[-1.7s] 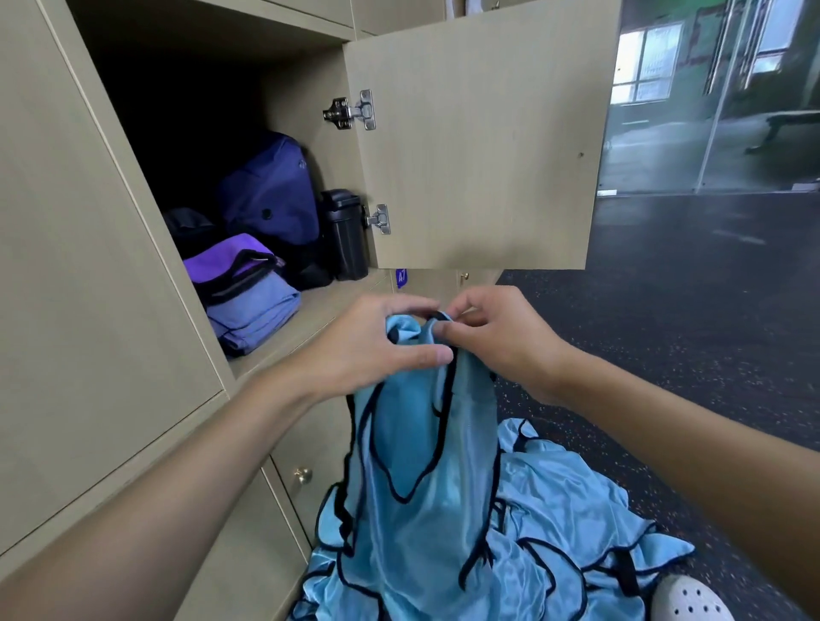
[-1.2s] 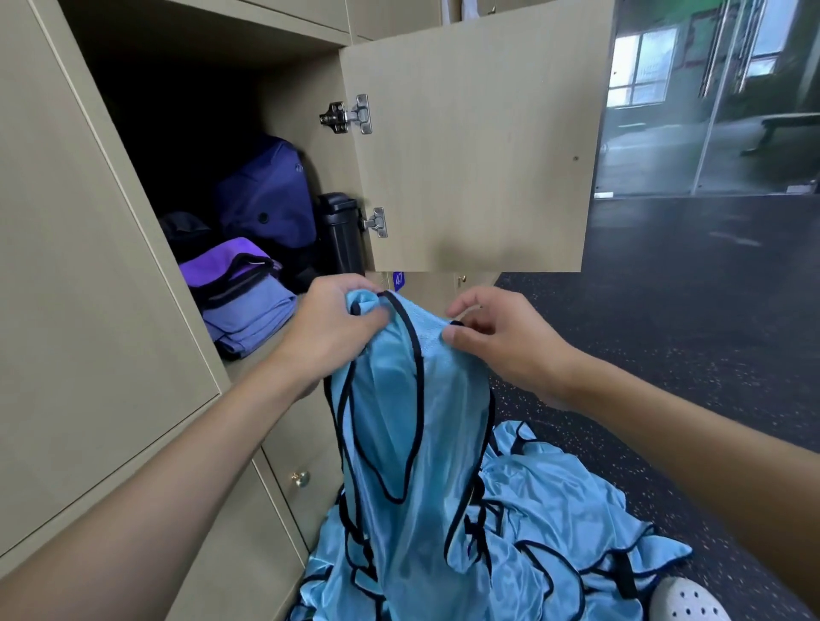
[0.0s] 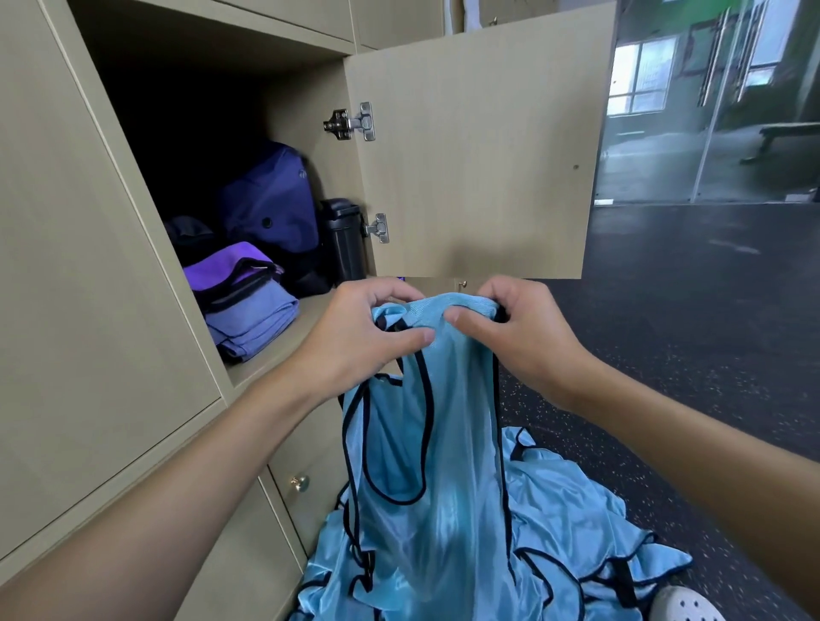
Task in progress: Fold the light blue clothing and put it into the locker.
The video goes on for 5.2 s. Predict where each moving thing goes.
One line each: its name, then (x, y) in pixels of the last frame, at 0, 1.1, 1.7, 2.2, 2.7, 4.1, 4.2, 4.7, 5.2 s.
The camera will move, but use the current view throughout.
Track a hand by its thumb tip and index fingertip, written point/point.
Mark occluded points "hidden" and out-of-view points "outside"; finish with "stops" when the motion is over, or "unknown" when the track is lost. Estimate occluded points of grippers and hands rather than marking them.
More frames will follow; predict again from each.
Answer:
light blue sports vest with black trim: (433, 467) (444, 465) (419, 475) (442, 474) (432, 472) (459, 449) (453, 450) (465, 448) (489, 418)
left hand: (433, 333)/(431, 315) (435, 323)/(431, 308) (432, 309)/(451, 311) (427, 288)/(405, 304) (439, 322)/(424, 331) (417, 298)/(437, 301) (420, 298)/(445, 296) (424, 305)/(443, 314) (448, 284)/(434, 294)
right hand: (446, 309)/(475, 323) (473, 280)/(516, 316) (468, 300)/(447, 299) (447, 320)/(456, 328) (467, 294)/(448, 296) (457, 311)/(448, 323) (448, 317)/(444, 326) (471, 291)/(468, 311) (489, 243)/(483, 266)

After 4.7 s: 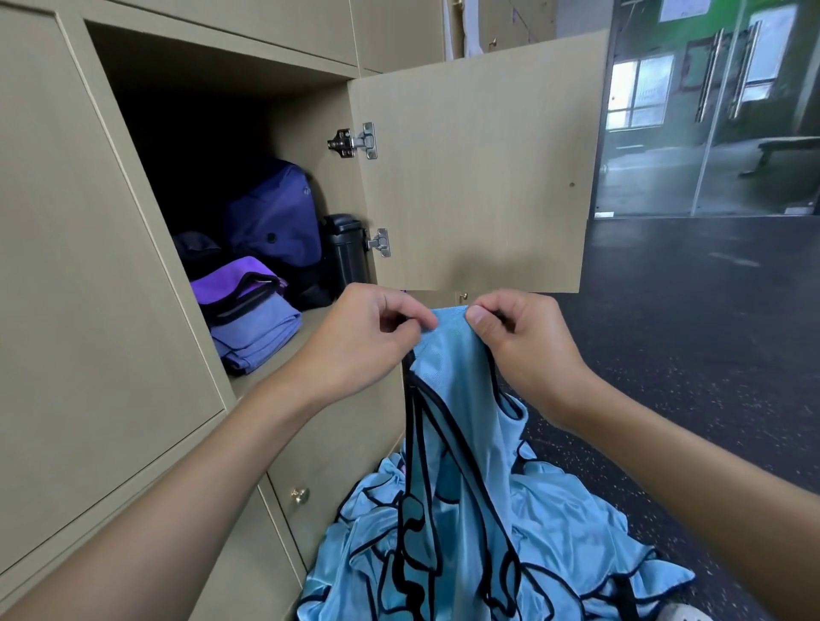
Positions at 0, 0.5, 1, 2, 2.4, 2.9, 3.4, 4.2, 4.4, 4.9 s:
light blue sports vest with black trim: (461, 461) (485, 431) (486, 426) (501, 428) (497, 425) (486, 448) (478, 451) (461, 444) (455, 446) (441, 460)
left hand: (422, 321)/(440, 330) (445, 302)/(432, 311) (425, 274)/(424, 273) (450, 301)/(411, 255) (436, 295)/(378, 252) (443, 347)/(380, 267) (459, 398)/(434, 315) (415, 348)/(390, 294) (394, 327)/(375, 290) (412, 330)/(390, 290)
right hand: (468, 308)/(464, 327) (484, 262)/(478, 284) (500, 275)/(510, 272) (503, 256)/(490, 254) (474, 308)/(497, 221) (476, 331)/(490, 239) (480, 338)/(483, 263) (476, 330)/(522, 268) (489, 307)/(533, 251) (439, 355)/(465, 272)

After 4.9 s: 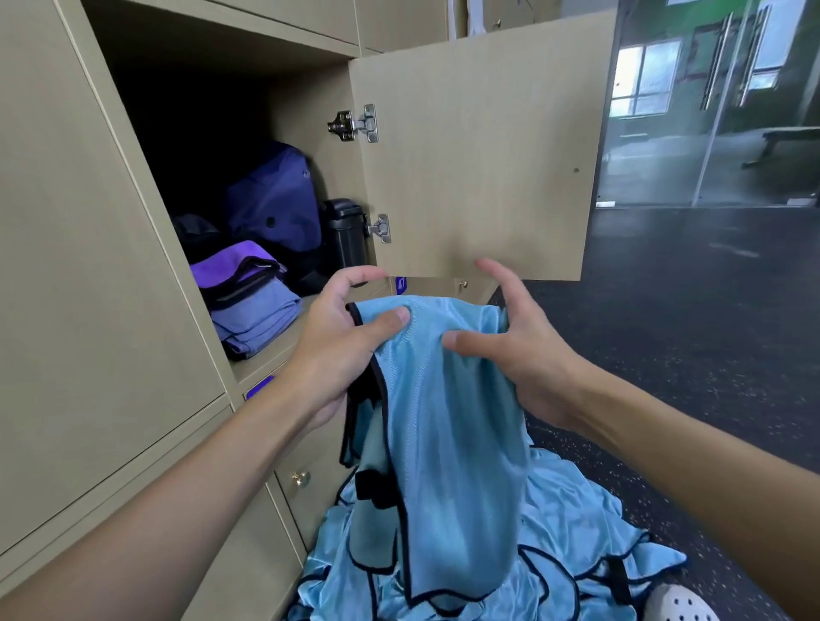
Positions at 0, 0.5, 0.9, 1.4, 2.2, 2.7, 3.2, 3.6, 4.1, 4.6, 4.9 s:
light blue sports vest with black trim: (442, 442) (482, 423) (428, 431) (451, 420) (449, 419) (439, 439) (477, 406) (463, 414) (450, 439) (439, 411) (433, 405)
left hand: (415, 313)/(392, 273) (427, 337)/(377, 267) (376, 294)/(378, 267) (411, 334)/(394, 289) (416, 359)/(411, 342) (421, 343)/(401, 297) (445, 353)/(387, 279) (437, 333)/(429, 320) (417, 321)/(431, 264) (482, 346)/(437, 280) (422, 317)/(410, 272)
right hand: (441, 338)/(468, 255) (485, 296)/(526, 230) (465, 347)/(479, 267) (471, 368)/(473, 290) (490, 320)/(498, 339) (466, 331)/(472, 286) (496, 298)/(529, 256) (479, 331)/(490, 281) (465, 329)/(481, 286) (458, 295)/(438, 300) (457, 305)/(428, 306)

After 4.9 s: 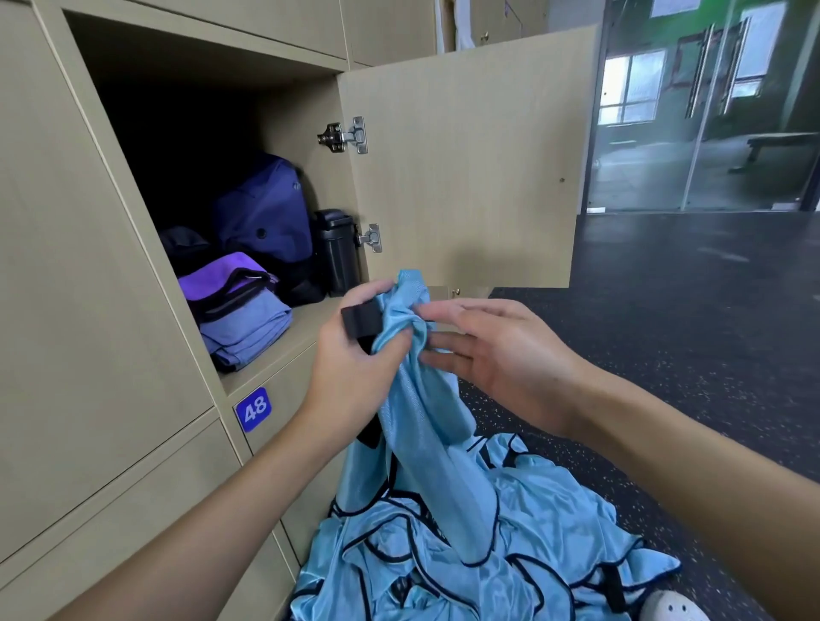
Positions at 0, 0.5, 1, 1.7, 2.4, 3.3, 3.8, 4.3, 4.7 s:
light blue sports vest with black trim: (420, 416) (448, 422) (428, 404) (452, 418) (460, 385) (458, 391) (418, 360) (352, 307) (327, 297)
left hand: (409, 328)/(396, 284) (458, 338)/(360, 258) (421, 322)/(369, 257) (449, 402)/(437, 327) (460, 396)/(412, 270) (425, 431)/(450, 323) (397, 374)/(403, 336) (338, 305)/(315, 273) (319, 308)/(301, 287)
right hand: (442, 317)/(414, 317) (435, 326)/(471, 267) (430, 349)/(456, 268) (433, 338)/(449, 295) (438, 350)/(473, 277) (434, 339)/(426, 338) (427, 398)/(423, 296) (360, 302)/(368, 275) (336, 291)/(344, 273)

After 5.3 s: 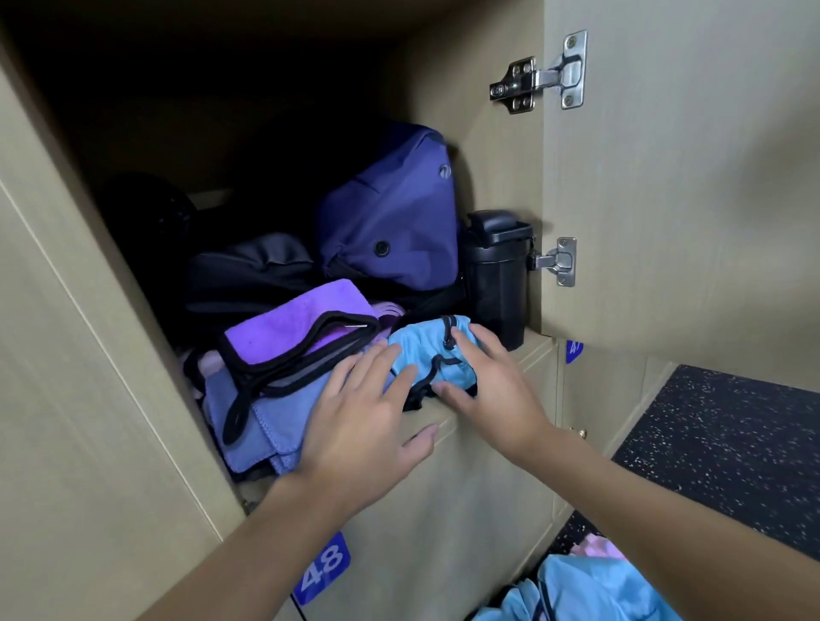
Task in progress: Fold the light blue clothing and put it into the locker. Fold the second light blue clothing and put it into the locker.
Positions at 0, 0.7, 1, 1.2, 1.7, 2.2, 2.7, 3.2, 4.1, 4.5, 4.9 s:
light blue sports vest with black trim: (433, 355) (425, 343) (429, 344) (433, 340) (428, 335) stops
left hand: (428, 426)/(400, 383) (435, 425)/(400, 365) (429, 429)/(406, 366) (429, 432)/(408, 375) (573, 599)/(562, 538) outside outside (546, 603)/outside outside (512, 508)/(515, 547) outside
right hand: (434, 378)/(454, 325) (432, 365)/(443, 319) (434, 379)/(456, 319) (446, 387)/(469, 325) (594, 592)/(599, 535) outside outside outside outside outside outside

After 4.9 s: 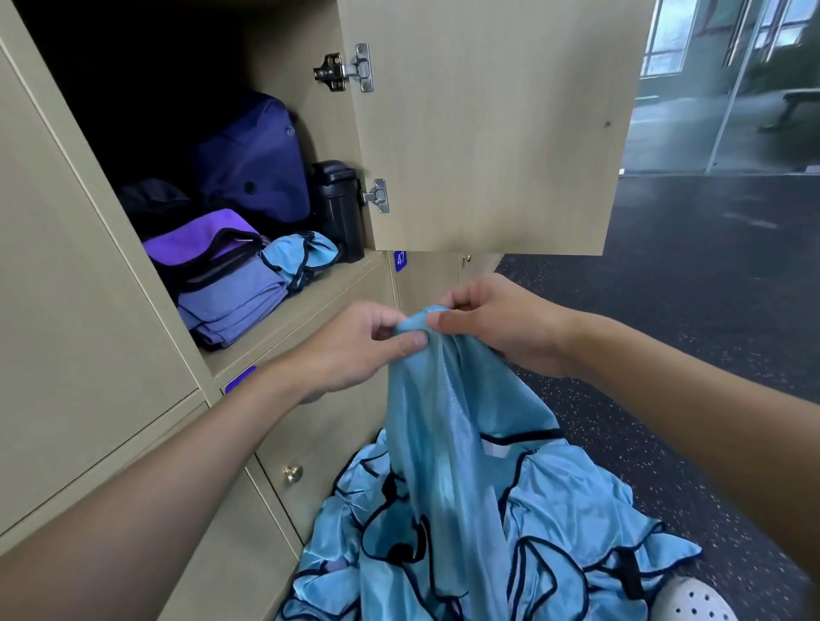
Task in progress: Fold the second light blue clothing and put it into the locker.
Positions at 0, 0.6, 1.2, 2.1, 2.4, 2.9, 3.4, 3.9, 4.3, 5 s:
light blue sports vest with black trim: (455, 461) (430, 472) (431, 456) (395, 453) (434, 474) (410, 440) (396, 442) (387, 443) (395, 438) (393, 422)
left hand: (424, 333)/(419, 351) (413, 328)/(420, 316) (393, 310)/(394, 317) (373, 273)/(378, 269) (426, 348)/(410, 327) (386, 251)/(392, 262) (416, 313)/(405, 301) (388, 276)/(392, 266) (366, 246)/(373, 256) (316, 224)/(298, 232)
right hand: (428, 319)/(426, 335) (427, 318)/(431, 330) (432, 325)/(425, 315) (434, 323)/(423, 299) (439, 288)/(441, 283) (407, 311)/(410, 257) (424, 273)/(415, 263) (409, 274)/(412, 288) (399, 304)/(408, 320) (399, 326)/(404, 341)

